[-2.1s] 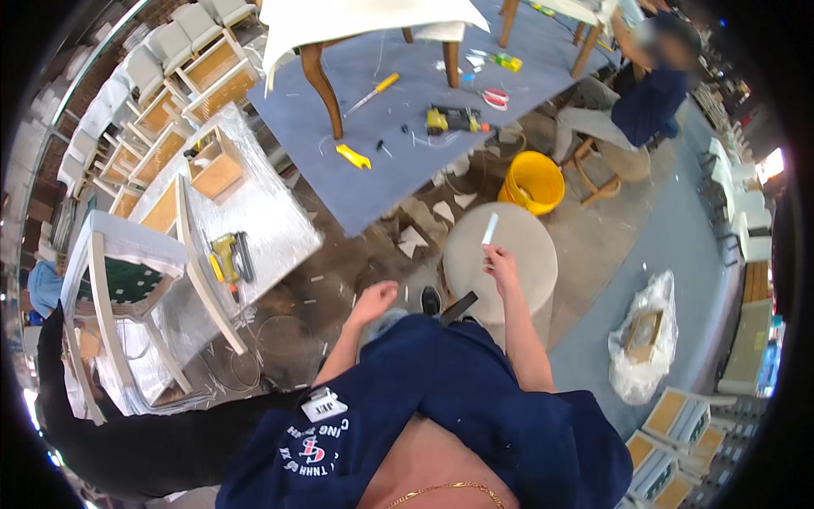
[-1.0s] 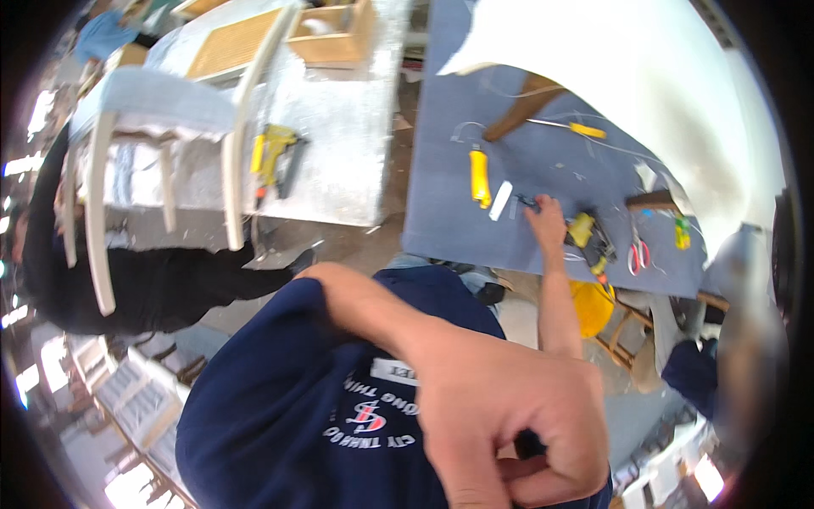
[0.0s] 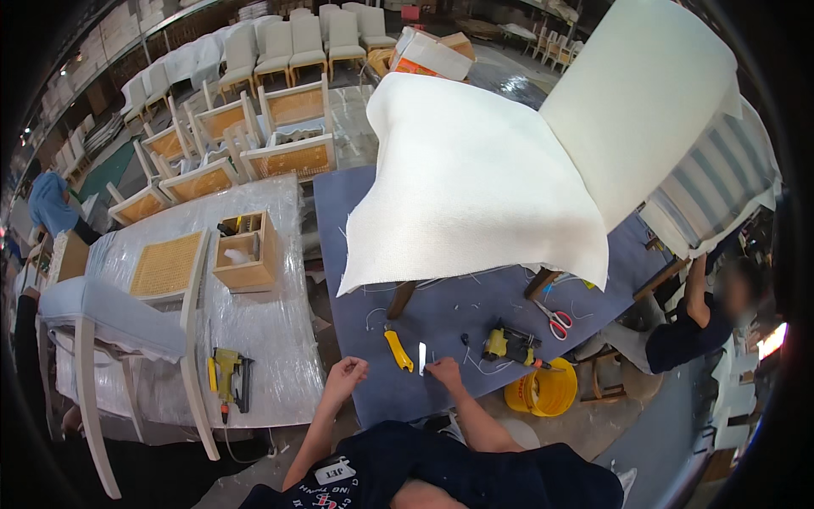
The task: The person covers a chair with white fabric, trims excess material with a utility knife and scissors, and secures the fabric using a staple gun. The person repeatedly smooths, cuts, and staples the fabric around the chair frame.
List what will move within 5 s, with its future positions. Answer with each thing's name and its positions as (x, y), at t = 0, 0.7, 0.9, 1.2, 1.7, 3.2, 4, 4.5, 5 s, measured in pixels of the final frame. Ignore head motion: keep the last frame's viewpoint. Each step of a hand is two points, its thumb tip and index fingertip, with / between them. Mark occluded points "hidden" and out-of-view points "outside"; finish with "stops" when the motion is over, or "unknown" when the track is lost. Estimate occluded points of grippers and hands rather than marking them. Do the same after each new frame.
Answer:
silver knife blade: (422, 358) (417, 353) (418, 353) (420, 348) (411, 360) (409, 355) (411, 350) (409, 351) (458, 360)
black blade slider: hidden hidden hidden hidden hidden (428, 371) (419, 376) (425, 379) (468, 390)
left hand: (362, 362)/(365, 365) (357, 373)/(363, 377) (362, 375)/(368, 379) (371, 367)/(376, 371) (406, 366)/(408, 369) (400, 350)/(400, 352) (404, 344)/(400, 344) (404, 347)/(401, 348) (415, 349)/(387, 329)
right hand: (426, 368)/(432, 369) (419, 365)/(424, 365) (420, 363)/(423, 364) (417, 357)/(423, 360) (413, 374)/(418, 378) (435, 372)/(430, 367) (420, 374)/(411, 370) (423, 367)/(415, 371) (469, 380)/(463, 384)

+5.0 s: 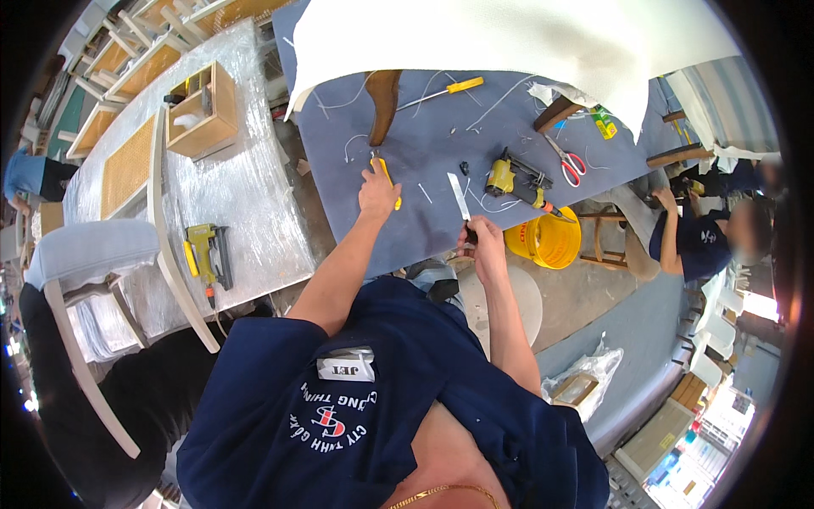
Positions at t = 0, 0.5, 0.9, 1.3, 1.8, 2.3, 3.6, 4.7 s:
yellow utility knife: (385, 178) (357, 179) (351, 173) (355, 173) (360, 174) (369, 173) (413, 156) (260, 228)
silver knife blade: (458, 196) (429, 222) (422, 208) (423, 207) (425, 206) (427, 206) (355, 129) (230, 219)
black blade slider: (471, 234) (458, 243) (450, 228) (450, 224) (451, 223) (453, 223) (392, 183) hidden
black knife end cap: (464, 167) (464, 167) (464, 167) (464, 167) (464, 167) (464, 167) (464, 167) (344, 198)
left hand: (405, 183)/(372, 162) (356, 180)/(357, 160) (358, 172)/(357, 150) (352, 171)/(361, 149) (349, 173)/(362, 152) (355, 171)/(368, 150) (391, 188)/(383, 152) (287, 186)/(300, 183)
right hand: (471, 221)/(464, 226) (458, 240)/(456, 244) (450, 228)/(449, 231) (451, 224)/(450, 228) unknown

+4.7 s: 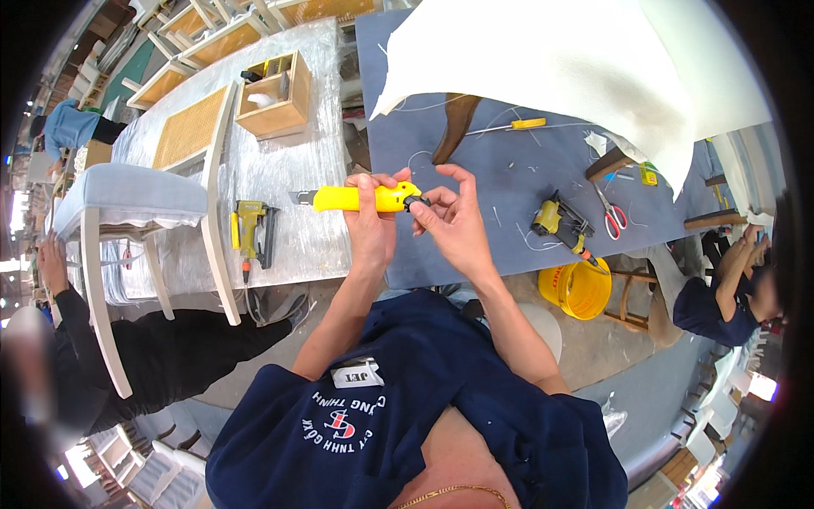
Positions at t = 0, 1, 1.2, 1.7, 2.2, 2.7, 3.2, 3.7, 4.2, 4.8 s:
yellow utility knife: (361, 199) (628, 211) (654, 225) (690, 201) (707, 177) (691, 161) (696, 158) stops
large white seat fabric: (541, 61) (541, 61) (541, 61) (615, 70) (616, 93) (675, 126) stops
small white fabric piece: hidden hidden hidden (676, 151) (652, 145) (653, 170) (652, 165) (640, 165) (648, 170) (649, 173)
left hand: (360, 180)/(371, 181) (642, 230)/(632, 214) (665, 242)/(660, 210) (682, 160)/(667, 141) (652, 150)/(633, 124) (652, 148)/(645, 136) (653, 147)/(635, 138) (648, 126)/(622, 125) (654, 138)/(637, 134) (654, 143)/(634, 137)
right hand: (414, 206)/(435, 172) (625, 236)/(629, 195) (651, 241)/(647, 211) (684, 204)/(683, 188) (704, 192)/(705, 166) (701, 172)/(690, 150) (710, 173)/(694, 151) (712, 173)/(699, 151) (709, 174)/(699, 160) (706, 175)/(694, 152)

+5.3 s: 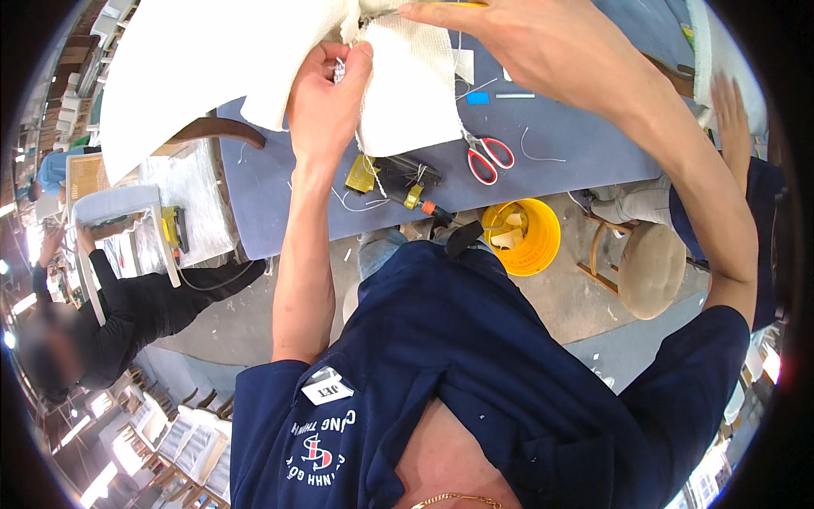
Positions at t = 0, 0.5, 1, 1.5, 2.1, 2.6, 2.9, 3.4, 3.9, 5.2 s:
yellow utility knife: (452, 5) (468, 8) (494, 9) (479, 6) (439, 18) (474, 4) outside outside (563, 95) (583, 163)
large white seat fabric: (203, 61) (203, 61) (203, 61) (203, 61) (203, 61) (203, 61) (203, 61) (203, 61) (203, 61) (222, 15)
small white fabric piece: (410, 89) (401, 97) (437, 90) (442, 84) (469, 91) (460, 62) (472, 49) (460, 56) (540, 141) hidden
left hand: (368, 48)/(351, 60) (382, 55)/(384, 60) (413, 51)/(426, 70) (379, 43)/(407, 63) (418, 60)/(428, 84) (476, 43)/(464, 69) (481, 38)/(475, 66) (487, 52)/(480, 71) (542, 160)/(533, 157) (355, 130)/(353, 98)
right hand: (513, 35)/outside (523, 43)/(441, 3) (538, 39)/(462, 2) (512, 21)/outside (490, 20)/(440, 4) (495, 6)/outside outside outside (550, 110)/(542, 88) (589, 158)/(595, 139)

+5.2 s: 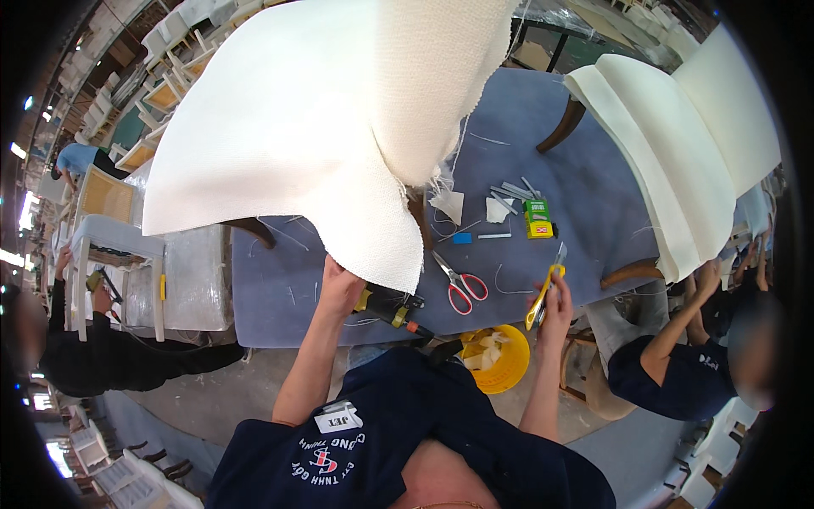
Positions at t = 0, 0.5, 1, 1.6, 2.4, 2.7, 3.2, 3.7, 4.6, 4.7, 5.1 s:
yellow utility knife: (544, 294) (529, 240) (512, 276) (533, 278) (472, 232) (460, 222) (450, 213) (447, 204) (450, 205) (442, 205) (443, 199)
black knife end cap: hidden (566, 233) (568, 295) (581, 292) (505, 248) (483, 234) (473, 228) (467, 218) (473, 221) (465, 222) (479, 223)
large white seat fabric: (286, 140) (278, 138) (273, 151) (280, 152) (276, 141) (277, 134) (277, 129) (278, 131) (276, 138) (269, 134) (270, 114)
left hand: (365, 264)/(367, 235) (377, 186)/(358, 169) (365, 196)/(333, 172) (377, 179)/(366, 164) (363, 189)/(353, 175) (356, 191)/(352, 186) (352, 197)/(350, 181) (354, 206)/(348, 198) (346, 211)/(335, 215) (344, 216)/(341, 215) (369, 223)/(368, 209)
right hand: (549, 289)/(557, 272) (499, 239)/(510, 222) (478, 246)/(491, 224) (488, 246)/(499, 225) (426, 221)/(432, 199) (417, 211)/(421, 194) (408, 202)/(411, 182) stops

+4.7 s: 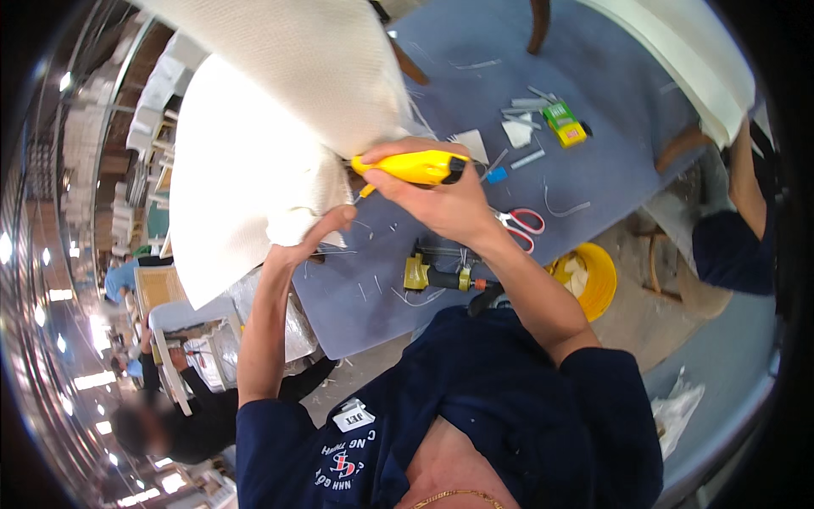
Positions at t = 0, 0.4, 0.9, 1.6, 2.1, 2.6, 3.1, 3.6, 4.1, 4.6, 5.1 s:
yellow utility knife: (411, 167) (391, 166) (397, 177) (404, 167) (393, 168) (529, 183) (510, 196) stops
black knife end cap: (455, 169) (472, 163) (480, 160) (458, 160) (472, 152) hidden hidden hidden hidden hidden hidden
red and white scissors: (518, 225) (518, 225) (518, 225) (518, 225) (518, 225) (518, 225) (501, 231) (496, 242) (408, 299) (406, 297) (392, 293)
large white seat fabric: (242, 178) (232, 164) (236, 168) (248, 172) (244, 168) (239, 170) (244, 168) (248, 166) (259, 190) stops
left hand: (346, 214)/(346, 214) (370, 212)/(365, 197) (362, 198)/(351, 175) (372, 207)/(357, 188) (388, 202)/(377, 190) (365, 216)/(379, 189) (355, 203)/(351, 201) (351, 205)/(348, 198) (372, 203)/(364, 198) (377, 213)/(364, 201) (373, 219)/(351, 201)
right hand: (376, 175)/(373, 161) (385, 172)/(380, 157) (389, 172)/(383, 156) (375, 169)/(373, 156) (379, 167)/(375, 155) (537, 188)/(539, 173) (521, 241)/(518, 218) (491, 239)/(488, 206) (400, 285)/(404, 232) (400, 272)/(406, 249) (388, 260)/(393, 255)

